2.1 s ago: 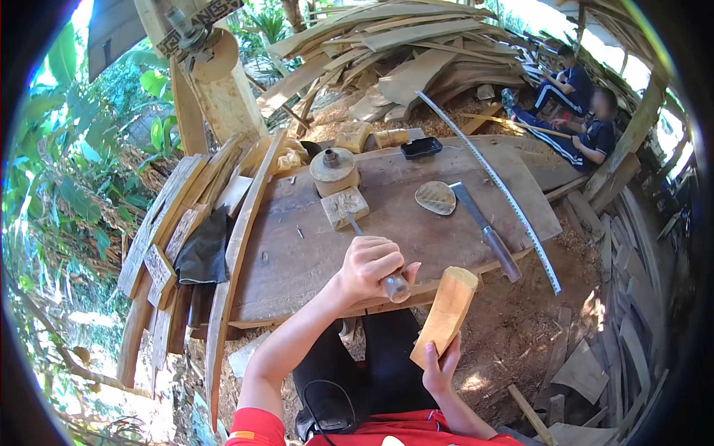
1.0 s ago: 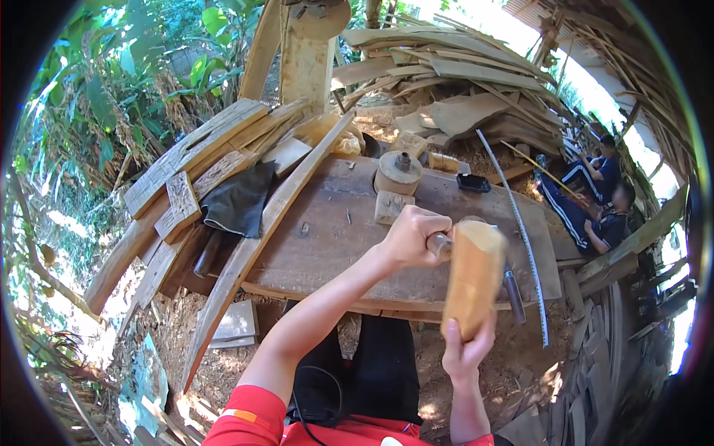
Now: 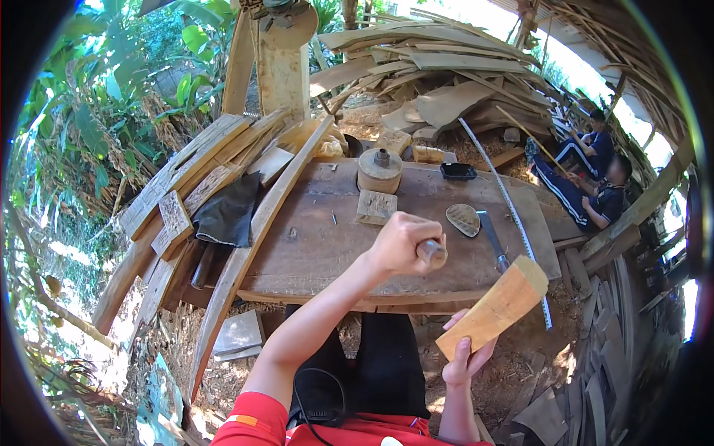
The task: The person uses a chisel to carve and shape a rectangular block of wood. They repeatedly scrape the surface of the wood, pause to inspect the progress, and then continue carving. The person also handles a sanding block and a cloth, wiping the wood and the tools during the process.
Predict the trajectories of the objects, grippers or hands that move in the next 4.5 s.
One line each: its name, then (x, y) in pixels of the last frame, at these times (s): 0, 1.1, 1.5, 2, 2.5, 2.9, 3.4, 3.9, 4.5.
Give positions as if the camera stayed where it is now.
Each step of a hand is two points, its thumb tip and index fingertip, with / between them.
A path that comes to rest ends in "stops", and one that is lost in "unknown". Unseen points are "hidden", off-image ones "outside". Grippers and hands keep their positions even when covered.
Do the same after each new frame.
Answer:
narrow chisel with wooden handle: (430, 252) (424, 245) (416, 255) (407, 254) (352, 231) (319, 228) (312, 222) stops
long pale wooden billet (mallet): (494, 309) (532, 366) (457, 288) (440, 291) (457, 280) (440, 243) (446, 242) stops
small carved wood block: (376, 207) (376, 207) (376, 207) (376, 207) (376, 207) (376, 207) (373, 218) (370, 243) (370, 246)
left hand: (439, 241)/(421, 245) (433, 241)/(422, 239) (425, 257)/(416, 250) (418, 246)/(407, 247) (368, 236)/(345, 224) (339, 242)/(328, 229) (370, 239)/(344, 183) (373, 276)/(346, 202) (375, 278)/(346, 200)
right hand: (464, 341)/(490, 307) (467, 344)/(484, 306) (440, 326)/(454, 306) (427, 329)/(438, 312) (447, 312)/(463, 300) (452, 250)/(458, 244) (465, 218)/(467, 199) (377, 251)/(374, 232) (381, 260)/(376, 239)

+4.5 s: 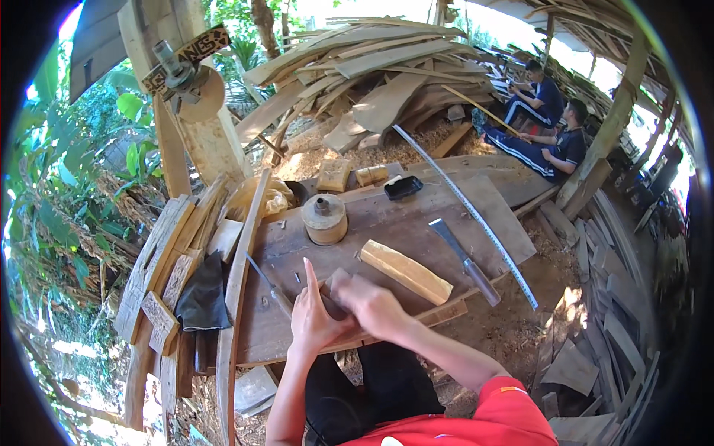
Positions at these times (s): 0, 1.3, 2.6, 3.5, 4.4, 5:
small carved wood block: (332, 299) (337, 288) (340, 284) (312, 301) (317, 290) (331, 284)
round sanding disc: hidden (345, 267) hidden (333, 290) (320, 275) (362, 299)
left hand: (350, 318)/(300, 260) (348, 313)/(293, 260) (352, 313)/(297, 264) (334, 304)/(276, 261) (333, 297)/(275, 257) (341, 303)/(313, 257)
right hand: (350, 302)/(339, 285) (350, 292)/(337, 279) (346, 295)/(337, 286) (327, 311)/(318, 292) (327, 293)/(318, 274) (366, 309)/(358, 291)

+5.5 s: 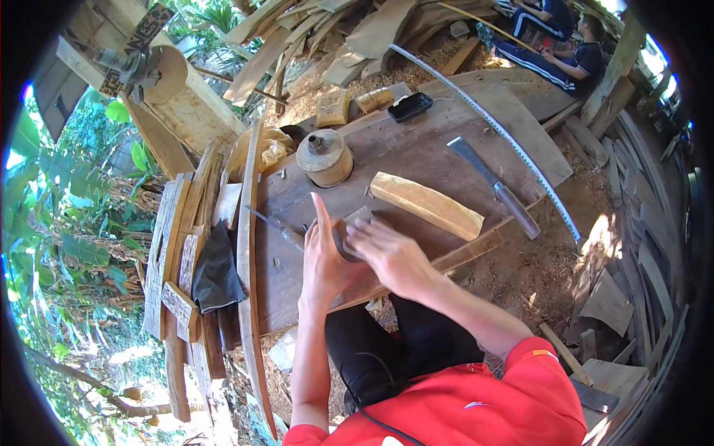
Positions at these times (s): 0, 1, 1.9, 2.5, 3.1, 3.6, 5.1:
small carved wood block: (351, 232) (345, 246) (349, 235) (346, 231) (358, 228) (355, 242) (357, 258)
round sanding disc: (355, 241) hidden (361, 222) (361, 227) (374, 229) (360, 261) hidden
left hand: (362, 250)/(311, 195) (363, 253)/(296, 214) (367, 251)/(292, 218) (360, 248)/(294, 212) (382, 249)/(307, 210) (387, 268)/(312, 209) (364, 283)/(340, 230)
right hand: (368, 254)/(354, 235) (355, 254)/(344, 236) (369, 249)/(357, 232) (365, 241)/(355, 227) (382, 242)/(372, 225) (375, 275)/(359, 259) (366, 277)/(348, 264)

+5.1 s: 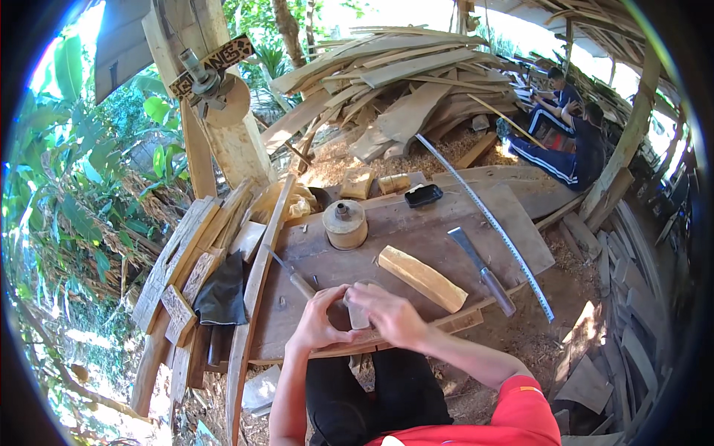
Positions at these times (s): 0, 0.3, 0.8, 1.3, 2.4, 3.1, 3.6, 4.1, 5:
small carved wood block: (354, 313) (341, 306) (346, 306) (341, 304) (336, 322) (345, 311) (346, 304) (348, 310) (356, 307)
round sanding disc: hidden hidden (341, 322) (340, 317) (346, 303) (351, 290) (354, 281) (352, 289) (358, 284)
left hand: (355, 336)/(345, 287) (352, 337)/(341, 289) (350, 335)/(340, 289) (349, 339)/(334, 291) (351, 331)/(325, 299) (355, 317)/(301, 280) (358, 314)/(296, 281) (364, 319)/(298, 286) (368, 316)/(302, 282)
right hand: (360, 328)/(348, 314) (352, 329)/(337, 318) (354, 338)/(339, 329) (349, 327)/(336, 313) (360, 318)/(350, 301) (354, 318)/(341, 300) (361, 302)/(355, 284) (360, 308)/(351, 285) (362, 312)/(351, 296)

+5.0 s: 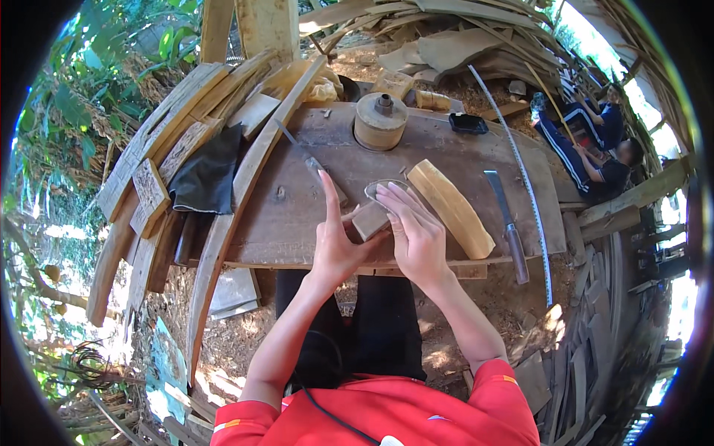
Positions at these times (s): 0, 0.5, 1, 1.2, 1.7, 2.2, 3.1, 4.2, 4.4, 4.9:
small carved wood block: (369, 220) (368, 223) (361, 232) (349, 232) (358, 224) (381, 232) (363, 211) hidden hidden hidden
round sanding disc: (385, 192) (388, 210) (385, 215) (371, 232) (366, 214) (398, 200) (369, 169) stops
dark grey cloth: (206, 174) (206, 174) (206, 174) (206, 174) (206, 174) (206, 174) (206, 174) (391, 209) (390, 216) (372, 205)
left hand: (379, 234)/(312, 173) (377, 236)/(308, 177) (380, 237)/(308, 178) (378, 238)/(310, 179) (376, 232)/(322, 176) (384, 252)/(385, 212) (185, 205)/(173, 197) (385, 211)/(388, 169) (377, 232)/(388, 179) (344, 219)/(376, 151)
right hand: (380, 227)/(373, 204) (395, 230)/(390, 204) (395, 230)/(387, 202) (385, 249)/(369, 225) (387, 230)/(374, 204) (406, 208)/(406, 185) (355, 234)/(397, 182) (376, 221)/(384, 198) (372, 225)/(384, 196) (380, 214)/(391, 186)

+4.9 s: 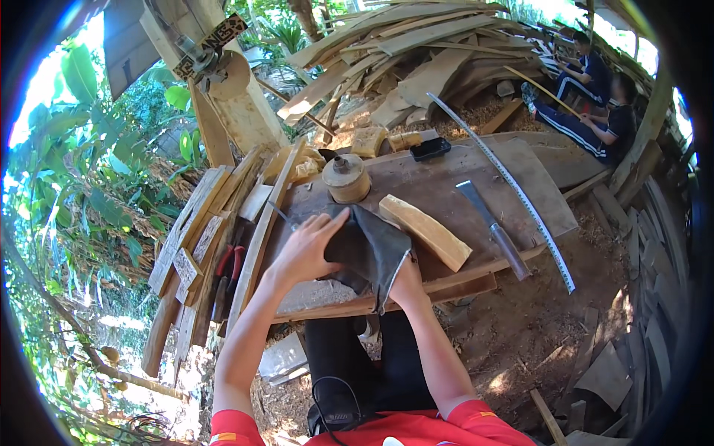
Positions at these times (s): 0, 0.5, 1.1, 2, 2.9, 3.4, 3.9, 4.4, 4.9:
small carved wood block: hidden hidden (334, 263) (367, 291) (352, 308) (358, 314) (363, 319) hidden hidden
dark grey cloth: (367, 250) (348, 242) (335, 222) (346, 274) (348, 282) (370, 297) (367, 292) (354, 278) (347, 273)
left hand: (340, 267)/(347, 204) (334, 242)/(336, 219) (314, 239)/(325, 232) (336, 279)/(355, 270) (348, 292)/(344, 284) (364, 306)/(356, 282) (354, 294)/(352, 262) (347, 276)/(342, 258) (344, 276)/(311, 240)
right hand: (371, 256)/(375, 229) (366, 259)/(366, 232) (358, 263)/(362, 236) (393, 254)/(368, 250) (367, 292)/(366, 283) (378, 270)/(364, 259) (374, 284)/(362, 288) (375, 303)/(369, 278) (356, 313)/(354, 282)

